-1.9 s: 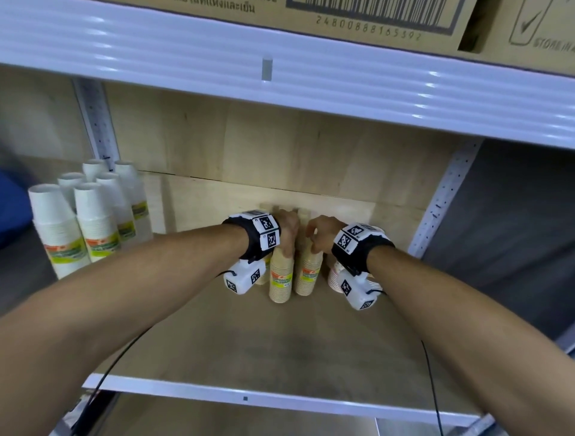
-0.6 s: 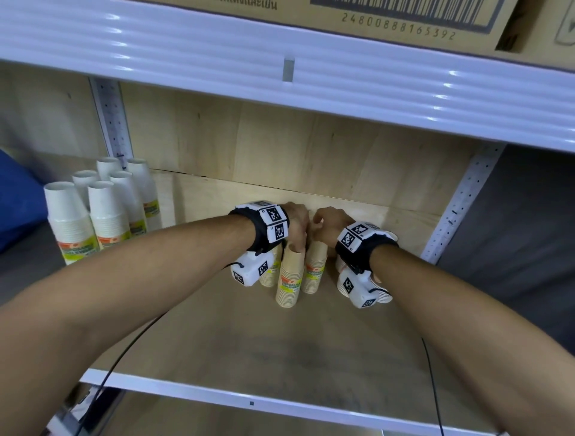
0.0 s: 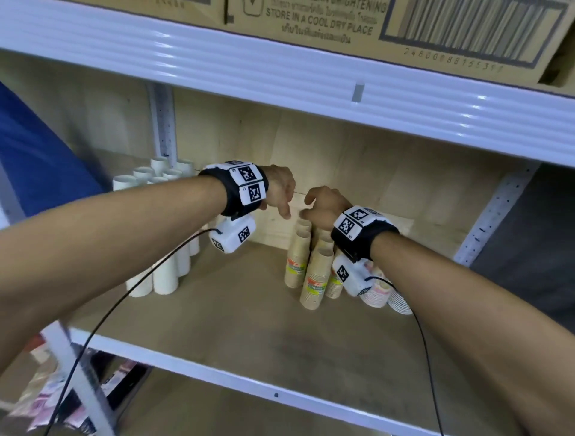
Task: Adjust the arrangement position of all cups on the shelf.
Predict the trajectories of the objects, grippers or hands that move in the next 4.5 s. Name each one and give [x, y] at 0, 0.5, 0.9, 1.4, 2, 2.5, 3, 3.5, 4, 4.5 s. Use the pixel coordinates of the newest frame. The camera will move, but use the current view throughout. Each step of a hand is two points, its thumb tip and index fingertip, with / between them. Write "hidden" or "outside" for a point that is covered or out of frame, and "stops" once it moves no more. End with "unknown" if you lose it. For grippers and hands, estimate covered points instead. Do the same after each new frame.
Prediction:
white paper cup stack: [137, 265] [137, 265] [137, 265] [114, 240] [163, 234] [225, 206] [243, 197] [246, 194] [215, 216] [215, 216]
white paper cup stack: [164, 263] [164, 263] [164, 263] [141, 237] [184, 231] [245, 207] [257, 195] [256, 187] [233, 175] [233, 175]
left hand: [291, 218]/[287, 201] [172, 164]/[163, 152] [134, 183]/[125, 168] [135, 195]/[132, 180] [188, 184]/[186, 175] [238, 175]/[243, 163] [255, 174]/[260, 163] [263, 174]/[264, 158] [246, 142]/[241, 134] [163, 132]/[152, 116]
right hand: [302, 212]/[306, 202] [188, 184]/[195, 174] [151, 186]/[164, 183] [145, 194]/[161, 183] [196, 188]/[210, 179] [258, 180]/[271, 169] [273, 179]/[282, 170] [271, 178]/[281, 169] [256, 159]/[272, 143] [183, 157]/[203, 144]

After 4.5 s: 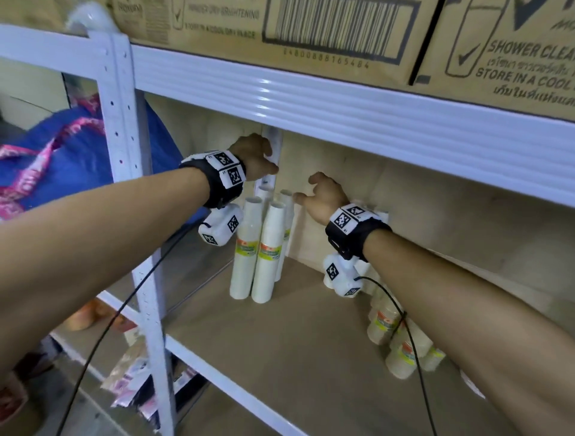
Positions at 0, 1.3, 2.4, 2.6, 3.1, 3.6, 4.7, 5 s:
white paper cup stack: [245, 249] [272, 250] [338, 243] [339, 241] [329, 237] stops
white paper cup stack: [269, 253] [295, 254] [357, 249] [358, 247] [345, 259] stops
white paper cup stack: [263, 194] [263, 194] [263, 194] [263, 194] [263, 194] [263, 194] [259, 235] [272, 241]
white paper cup stack: [284, 234] [284, 234] [284, 234] [284, 234] [284, 234] [284, 234] [275, 232] [288, 247]
left hand: [278, 167]/[270, 151] [300, 213]/[291, 204] [358, 225]/[356, 215] [359, 226]/[355, 216] [361, 204]/[348, 191] [306, 167]/[294, 157] [276, 204]/[266, 198] [290, 206]/[282, 200]
right hand: [292, 192]/[310, 179] [302, 218]/[318, 211] [366, 231]/[381, 215] [366, 231]/[381, 215] [360, 208]/[383, 200] [320, 189]/[336, 177] [277, 209]/[291, 205] [293, 211]/[308, 208]

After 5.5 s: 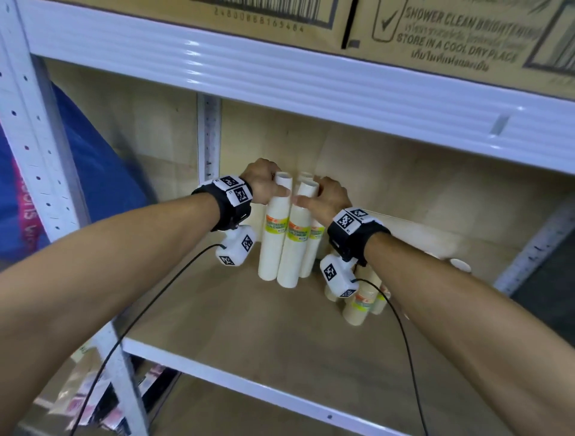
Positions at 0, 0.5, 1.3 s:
white paper cup stack: [274, 228] [289, 232] [290, 237]
white paper cup stack: [296, 235] [313, 235] [313, 238]
left hand: [289, 192]/[282, 185] [305, 201]/[299, 190] [305, 206]/[298, 193]
right hand: [292, 197]/[306, 183] [307, 205]/[322, 195] [308, 206]/[323, 198]

